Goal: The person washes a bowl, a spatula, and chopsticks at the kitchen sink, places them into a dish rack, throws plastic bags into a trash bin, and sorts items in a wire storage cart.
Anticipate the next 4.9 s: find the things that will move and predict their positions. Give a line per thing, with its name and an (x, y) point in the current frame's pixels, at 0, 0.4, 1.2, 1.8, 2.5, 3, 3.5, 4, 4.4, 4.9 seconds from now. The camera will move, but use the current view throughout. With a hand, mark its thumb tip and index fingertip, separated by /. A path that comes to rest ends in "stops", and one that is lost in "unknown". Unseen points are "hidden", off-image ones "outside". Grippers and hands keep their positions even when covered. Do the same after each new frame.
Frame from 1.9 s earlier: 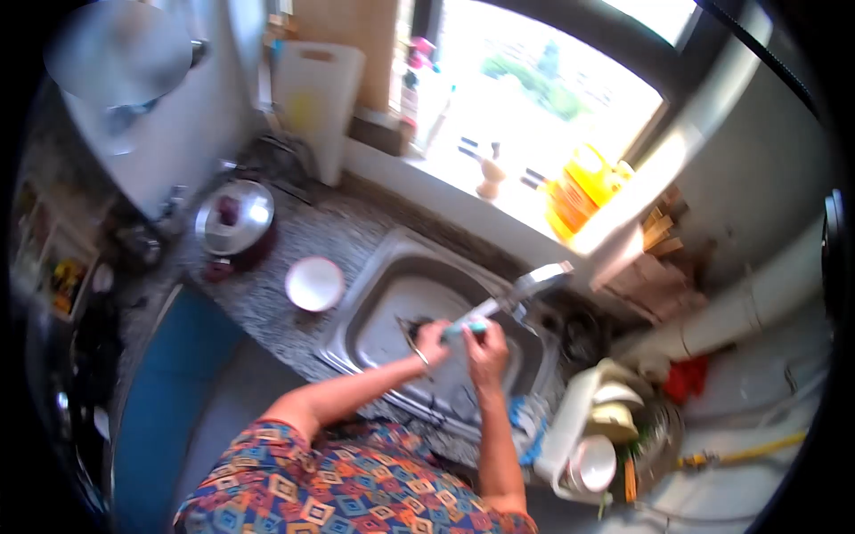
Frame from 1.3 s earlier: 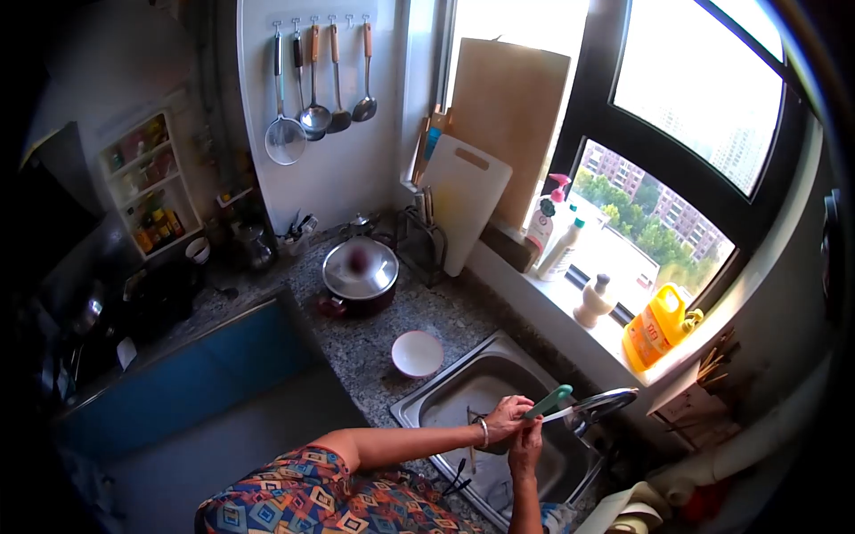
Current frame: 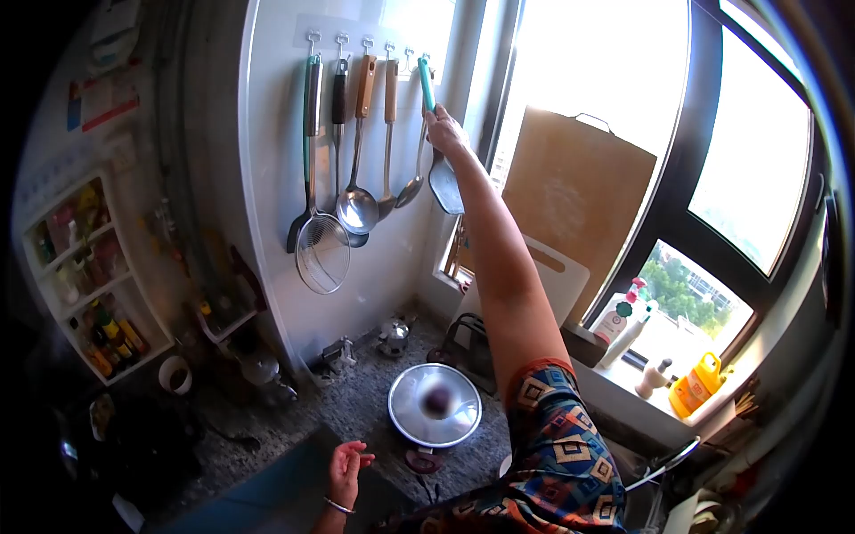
spatula with teal handle: (436, 138) (374, 154) stops
white bowl with red rim: (505, 467) (505, 467) (551, 475) (579, 475) (588, 477) (592, 482) (591, 482) (598, 480) (591, 486) (597, 479)
left hand: (356, 453)/(358, 445) (362, 431)/(366, 425) (602, 482)/(596, 480) (621, 480)/(617, 478) (639, 471)/(633, 469) (636, 476)/(630, 474) (646, 470)/(637, 474) (652, 478)/(654, 471) (644, 466)/(647, 471) (651, 474)/(651, 473)
right hand: (429, 113)/(436, 111) (438, 163)/(442, 156) (667, 517)/(662, 517) (649, 485)/(647, 483) (636, 486)/(634, 486) (638, 483)/(636, 481) (640, 492)/(638, 489) (649, 473)/(636, 476) (658, 471)/(650, 472) (649, 468)/(648, 464)

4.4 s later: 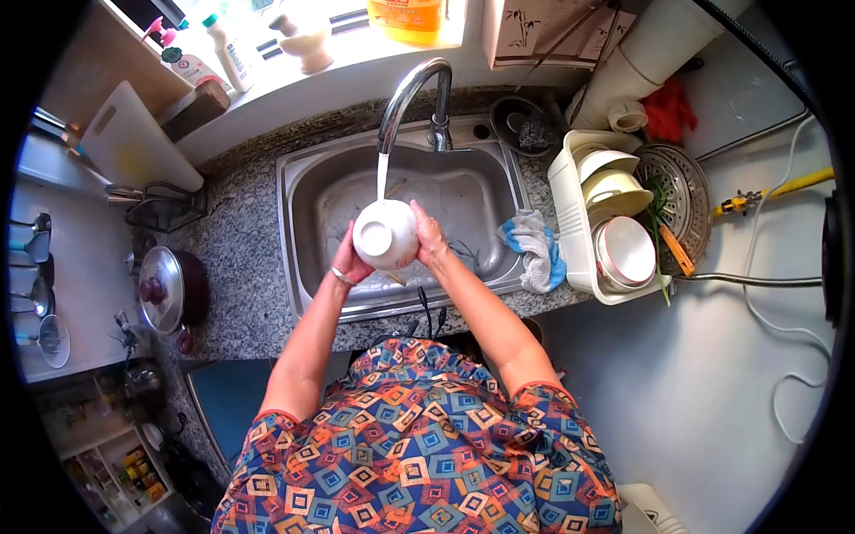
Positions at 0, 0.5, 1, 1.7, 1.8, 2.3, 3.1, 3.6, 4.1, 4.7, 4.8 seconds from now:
white bowl with red rim: (386, 235) (394, 216) (388, 215) (384, 250) (375, 257) (363, 249) (419, 228) (400, 224) (405, 225) (413, 228) (408, 232)
left hand: (352, 221)/(382, 218) (396, 218)/(402, 210) (370, 207)/(376, 197) (359, 248)/(341, 240) (340, 254)/(371, 252) (345, 253)/(344, 242) (394, 234)/(400, 224) (388, 229)/(388, 218) (386, 233)/(395, 225) (391, 238)/(396, 233) (392, 236)/(399, 230)
right hand: (414, 202)/(397, 211) (379, 211)/(378, 199) (404, 207)/(391, 209) (407, 250)/(401, 235) (401, 255)/(396, 246) (370, 286)/(368, 279) (400, 263)/(397, 258) (411, 247)/(410, 248) (393, 257)/(386, 254) (396, 251)/(391, 247) (410, 254)/(404, 247)

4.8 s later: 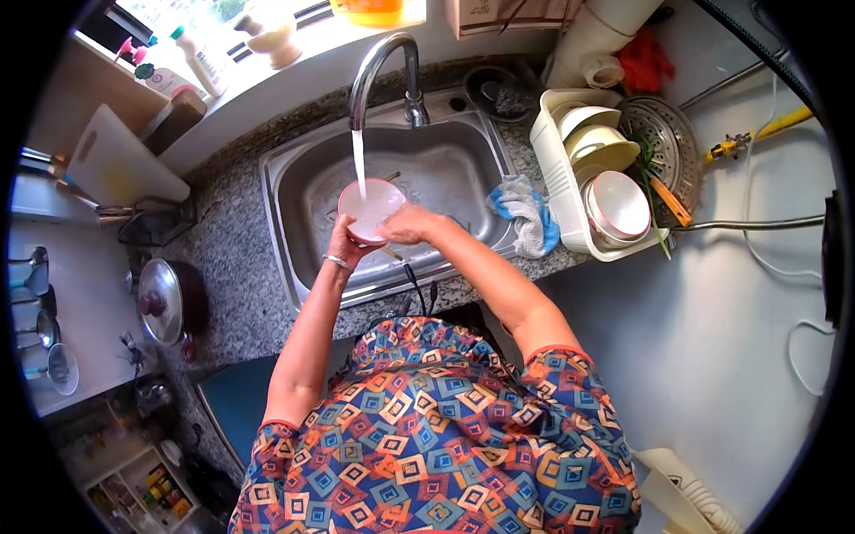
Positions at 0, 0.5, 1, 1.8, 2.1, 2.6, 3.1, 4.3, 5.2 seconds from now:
white bowl with red rim: (371, 211) (367, 207) (369, 214) (635, 181) (626, 195) (620, 191) (645, 208) stops
pair of wooden chopsticks: (364, 238) (364, 238) (364, 238) (364, 238) (364, 238) (364, 238) (297, 196) (365, 222) (410, 201)
small gray dishcloth: (452, 233) (452, 233) (452, 233) (452, 233) (452, 233) (452, 233) (452, 233) (359, 218) (388, 204)
left hand: (353, 217)/(362, 211) (361, 233)/(361, 213) (344, 236)/(345, 240) (362, 224)/(367, 227) (330, 234)/(331, 234) (315, 246)/(316, 249) (322, 236)/(317, 234) (364, 240)/(368, 247) (400, 233)/(408, 253)
right hand: (373, 233)/(368, 227) (385, 214)/(388, 198) (389, 215)/(380, 186) (690, 202)/(695, 186) (637, 206)/(634, 190) (580, 144)/(593, 145) (346, 165)/(350, 150) (367, 214)/(369, 217) (405, 204)/(400, 213)

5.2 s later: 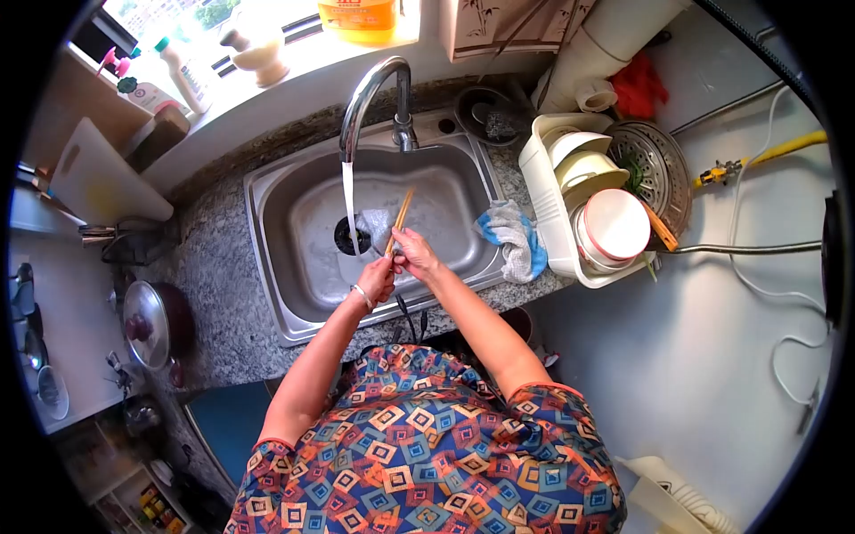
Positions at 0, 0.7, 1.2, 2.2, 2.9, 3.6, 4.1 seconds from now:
pair of wooden chopsticks: (398, 224) (375, 238) (363, 257) (348, 243) (346, 233) (399, 185) outside
small gray dishcloth: (378, 227) (379, 247) (423, 201) (428, 220) stops
left hand: (389, 253)/(397, 271) (359, 272)/(368, 280) (351, 297)/(357, 307) (345, 271)/(336, 260) (350, 237)/(347, 239) (387, 244)/(379, 235) (313, 311)/(314, 304)
right hand: (394, 227)/(390, 235) (387, 227)/(378, 237) (422, 198)/(419, 205) (342, 237)/(345, 231) (444, 156)/(445, 157) (393, 207)/(398, 193) unknown

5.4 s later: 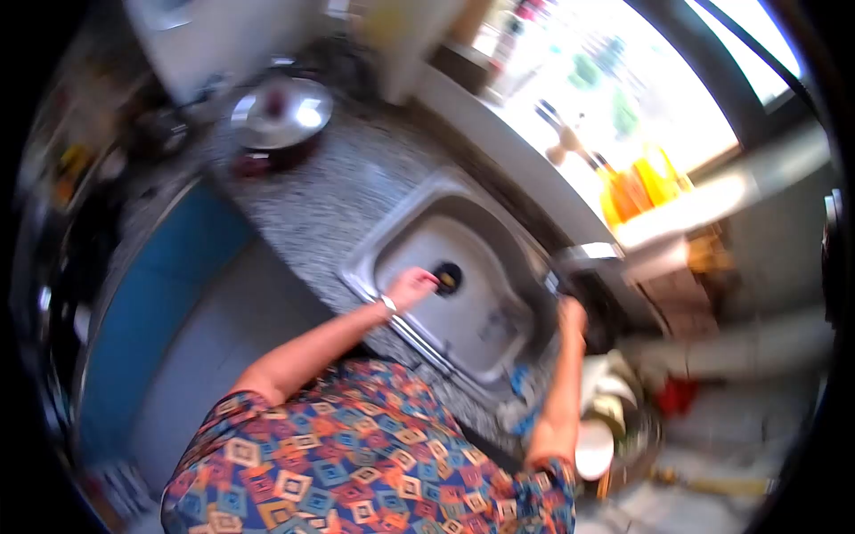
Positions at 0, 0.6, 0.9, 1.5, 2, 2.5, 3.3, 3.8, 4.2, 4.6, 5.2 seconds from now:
left hand: (434, 284)/(434, 281) (299, 311)/(310, 306) (200, 312)/(212, 306) (113, 336)/(118, 327) (93, 398)/(97, 391) (79, 422)/(82, 415) (58, 406)/(61, 402) unknown
right hand: (561, 302)/(564, 304) (478, 315)/(479, 310) (360, 276)/(366, 260) (163, 245)/(169, 250) (117, 309)/(121, 309) (87, 298)/(90, 299) (76, 300)/(78, 302) unknown

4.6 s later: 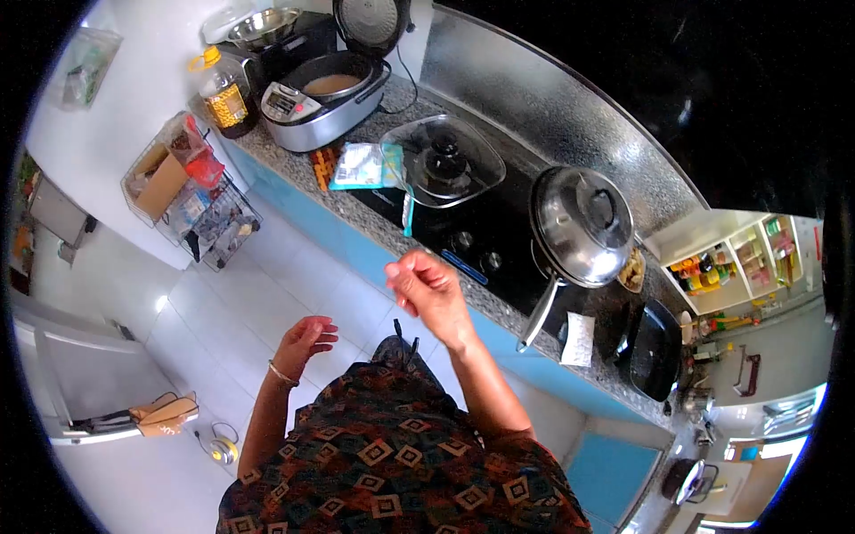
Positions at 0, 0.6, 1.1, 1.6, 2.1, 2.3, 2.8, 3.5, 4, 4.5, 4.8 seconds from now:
square glass lid with black knob: (444, 160) (446, 157) (426, 131) (514, 229) (599, 405) (621, 399) (650, 348) (652, 337) (669, 341) (661, 344) (661, 344)
left hand: (317, 323)/(328, 322) (270, 204)/(280, 207) (268, 175)/(275, 182) (350, 143)/(357, 152) (425, 157)/(437, 161) (440, 157)/(451, 163) (561, 261)/(561, 265) (570, 330)/(574, 325) (530, 348)/(537, 343) (363, 311)/(380, 307) (303, 271)/(323, 268)
right hand: (393, 267)/(396, 280) (440, 146)/(462, 132) (413, 129)/(432, 116) (514, 228)/(547, 216) (612, 409)/(632, 402) (631, 408)/(649, 398) (656, 354)/(665, 340) (663, 341)/(668, 322) (676, 324)/(676, 312) (570, 307)/(570, 285) (484, 251)/(481, 229)

